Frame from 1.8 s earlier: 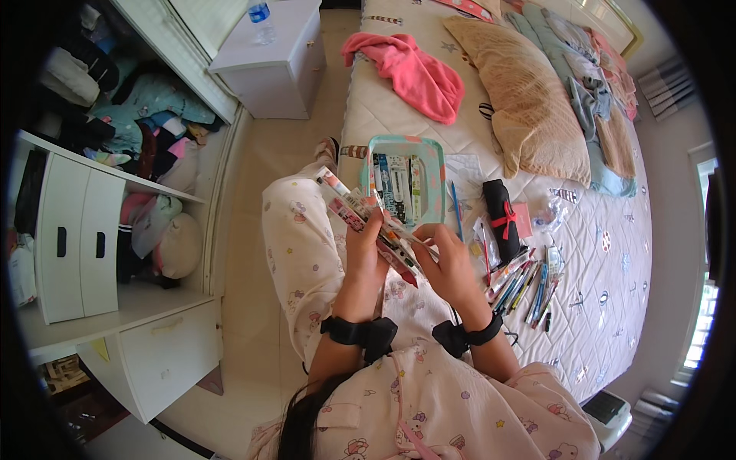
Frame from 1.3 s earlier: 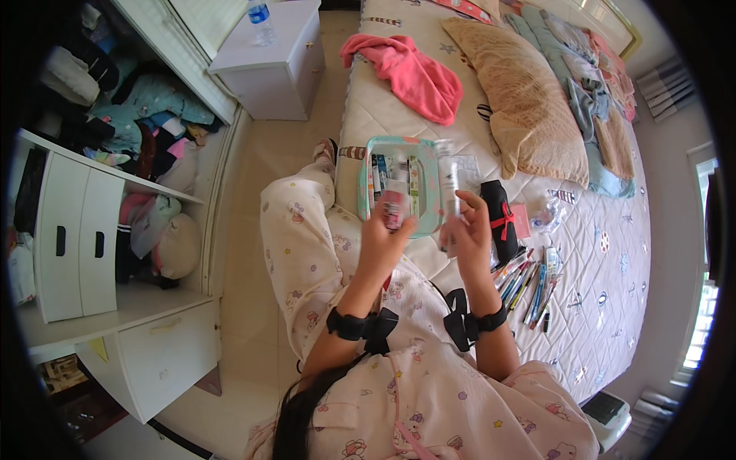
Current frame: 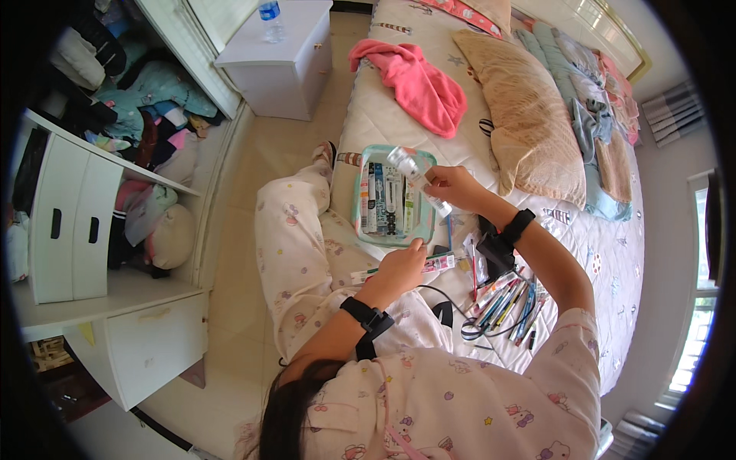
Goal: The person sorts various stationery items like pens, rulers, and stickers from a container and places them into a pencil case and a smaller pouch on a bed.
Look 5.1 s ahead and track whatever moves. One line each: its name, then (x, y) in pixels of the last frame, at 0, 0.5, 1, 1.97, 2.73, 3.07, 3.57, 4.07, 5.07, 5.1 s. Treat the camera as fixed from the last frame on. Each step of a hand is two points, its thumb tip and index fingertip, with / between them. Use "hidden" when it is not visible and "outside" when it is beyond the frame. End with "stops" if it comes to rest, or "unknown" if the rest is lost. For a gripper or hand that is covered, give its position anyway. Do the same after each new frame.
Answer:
white pen refill packet: (420, 182) (414, 208) (418, 208) (419, 209) (417, 211) (417, 211) (413, 213) hidden hidden hidden
pink refill packet: (417, 267) (422, 270) (423, 274) (423, 271) (422, 272) (421, 273) (413, 272) (391, 271) (385, 267) (385, 266)
right hand: (428, 190)/(427, 184) (417, 198)/(411, 189) (426, 209)/(425, 203) (417, 217)/(424, 212) (428, 211)/(430, 208) (426, 214)/(431, 209) (420, 207)/(421, 204) (429, 221)/(426, 215) (427, 235)/(423, 234) (427, 236)/(424, 235)

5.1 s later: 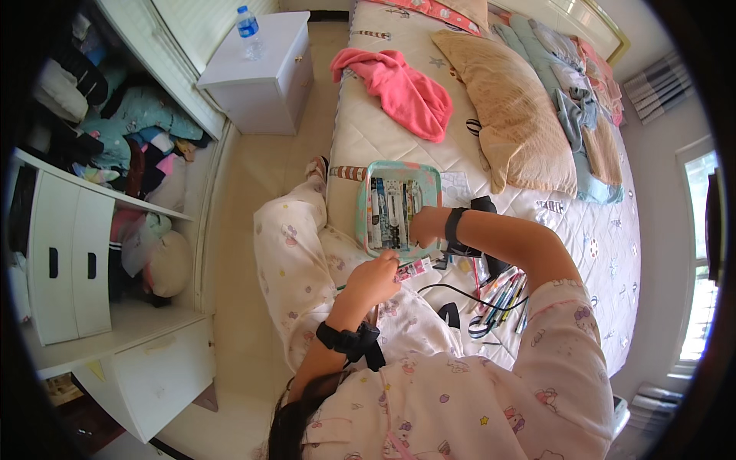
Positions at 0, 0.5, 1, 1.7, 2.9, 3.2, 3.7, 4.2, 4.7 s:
white and orange refill packet: hidden hidden (266, 248) (355, 223) (380, 211) (373, 209) stops
patterned white refill packet: hidden hidden hidden (306, 250) (321, 244) (321, 243) (322, 244) (321, 245) (329, 243)
green pens: hidden hidden hidden (331, 279) (340, 274) (338, 273) (337, 276) (336, 275) (338, 266)
pink refill packet: (389, 277) (361, 244) (285, 264) (323, 282) (333, 274) (332, 274) (332, 277) (330, 277) hidden
left hand: (396, 284)/(392, 268) (378, 255)/(374, 236) (271, 241)/(273, 222) (320, 256)/(318, 242) (336, 253)/(334, 239) (336, 252)/(334, 238) (336, 253)/(334, 240) (336, 253)/(333, 240) (337, 252)/(341, 241)
right hand: (426, 242)/(423, 240) (411, 204)/(403, 191) (320, 284)/(316, 252) (391, 228)/(391, 230) (382, 219)/(381, 226) (376, 219)/(379, 225) (378, 219)/(378, 226) (375, 218)/(385, 219) (341, 253)/(347, 242)

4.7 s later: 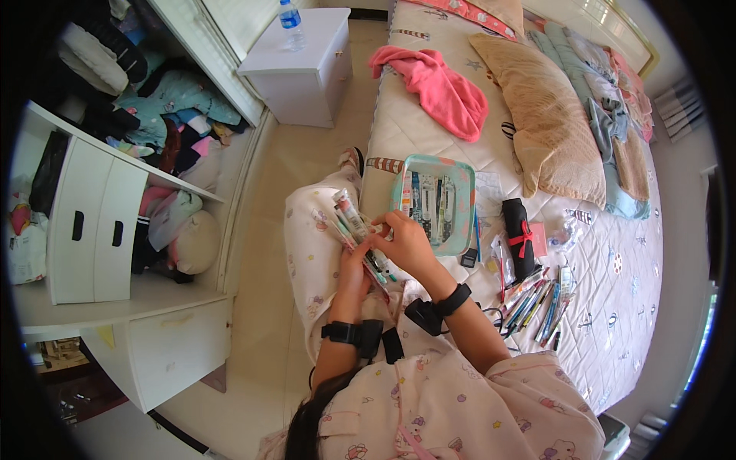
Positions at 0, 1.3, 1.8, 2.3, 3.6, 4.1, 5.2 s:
black and white refill packet: hidden (376, 249) (373, 241) (381, 242) (410, 207) (411, 205) (418, 196)
patterned white refill packet: (360, 230) (360, 262) (370, 268) (369, 255) (368, 246) stops
green pens: (367, 253) (353, 233) (354, 244) (359, 246) stops
right hand: (371, 238)/(378, 228) (388, 242)/(381, 238) (392, 253)/(382, 249) (390, 246)/(388, 225) (415, 214)/(420, 215) (415, 212)/(422, 204) (409, 213)/(415, 206)

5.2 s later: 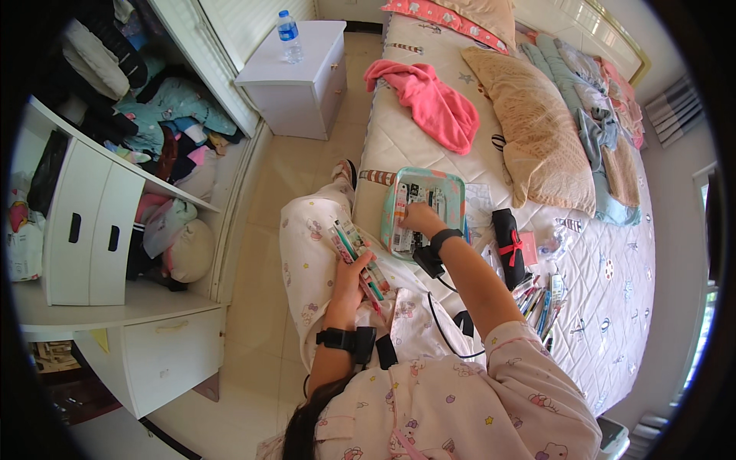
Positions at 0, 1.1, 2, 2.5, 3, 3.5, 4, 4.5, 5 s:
patterned white refill packet: (363, 252) (361, 248) (417, 220) stops
green pens: (358, 259) (357, 258) (355, 259) (321, 253) (316, 244) (325, 240) (335, 237) (487, 233) (462, 250)
pink refill packet: (361, 276) (358, 276) (351, 273) (315, 259) (309, 263) (316, 258) (321, 258) (315, 254) (329, 245)
left hand: (369, 253)/(366, 244) (368, 252)/(365, 245) (354, 247)/(356, 238) (302, 238)/(319, 225) (303, 238)/(313, 222) (321, 239)/(328, 223) (309, 238)/(321, 222) (291, 240)/(318, 227) (316, 236)/(325, 221)
right hand: (402, 224)/(408, 218) (375, 274)/(385, 270) (418, 232)/(424, 237) (390, 242)/(401, 243) (339, 274)/(345, 275) (328, 266)/(340, 262) (340, 261)/(344, 256) (488, 247)/(496, 251) (474, 234)/(476, 227)

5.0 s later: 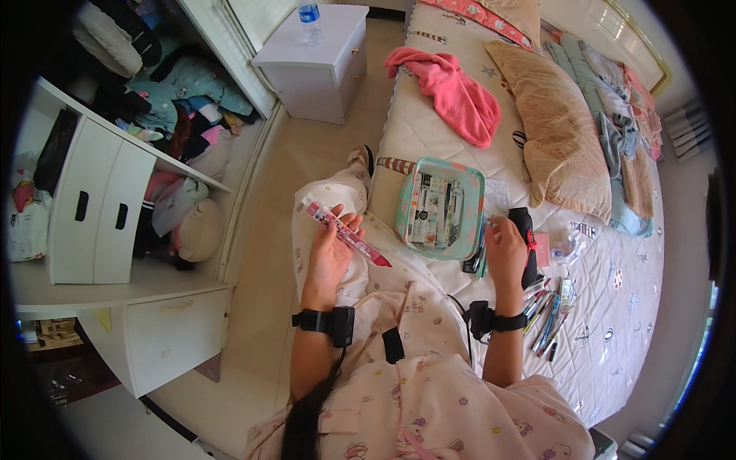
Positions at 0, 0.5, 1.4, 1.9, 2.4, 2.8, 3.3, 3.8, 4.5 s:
pink refill packet: (346, 233) (343, 236) (371, 227) (385, 218) (449, 206) (442, 210) stops
white and orange refill packet: hidden hidden (347, 238) (359, 252) (346, 239) (347, 239) (347, 235) (394, 232) (421, 227)
left hand: (330, 222)/(340, 207) (331, 229)/(334, 219) (349, 229)/(350, 224) (348, 234)/(351, 224) (340, 229)/(347, 220) (341, 229)/(347, 220) (338, 227)/(347, 222) (383, 216)/(397, 212) (410, 216)/(432, 216)
right hand: (491, 231)/(494, 224) (369, 266)/(376, 255) (414, 212)/(420, 202) (384, 221)/(380, 219) (449, 205)/(449, 202) (441, 211)/(442, 214) (437, 202)/(441, 197) (400, 244)/(395, 242) (422, 238)/(425, 238)

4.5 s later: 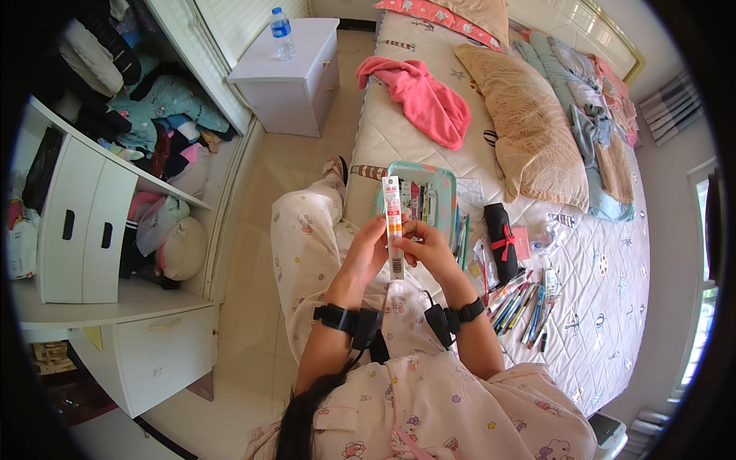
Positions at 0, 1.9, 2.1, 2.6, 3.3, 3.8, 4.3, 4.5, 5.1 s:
white and orange refill packet: (394, 228) (424, 213) stops
bunch of blue and assorted refill packets: (536, 310) (536, 310) (536, 310) (536, 310) (536, 311) (543, 324) (538, 306) (544, 305) (525, 281)
left hand: (382, 218)/(405, 217) (377, 241)/(384, 233) (351, 235)/(357, 226) (406, 240)/(413, 244) (409, 235)/(415, 233) (397, 228)/(403, 225) (399, 224)/(403, 218) (395, 225)/(399, 219) (365, 223)/(368, 218)
right hand: (397, 239)/(400, 238) (425, 212)/(422, 211) (460, 216)/(455, 216) (519, 315)/(526, 318) (528, 326)/(546, 327) (532, 325)/(533, 329) (524, 314)/(530, 319) (529, 313)/(533, 317) (516, 287)/(519, 295)

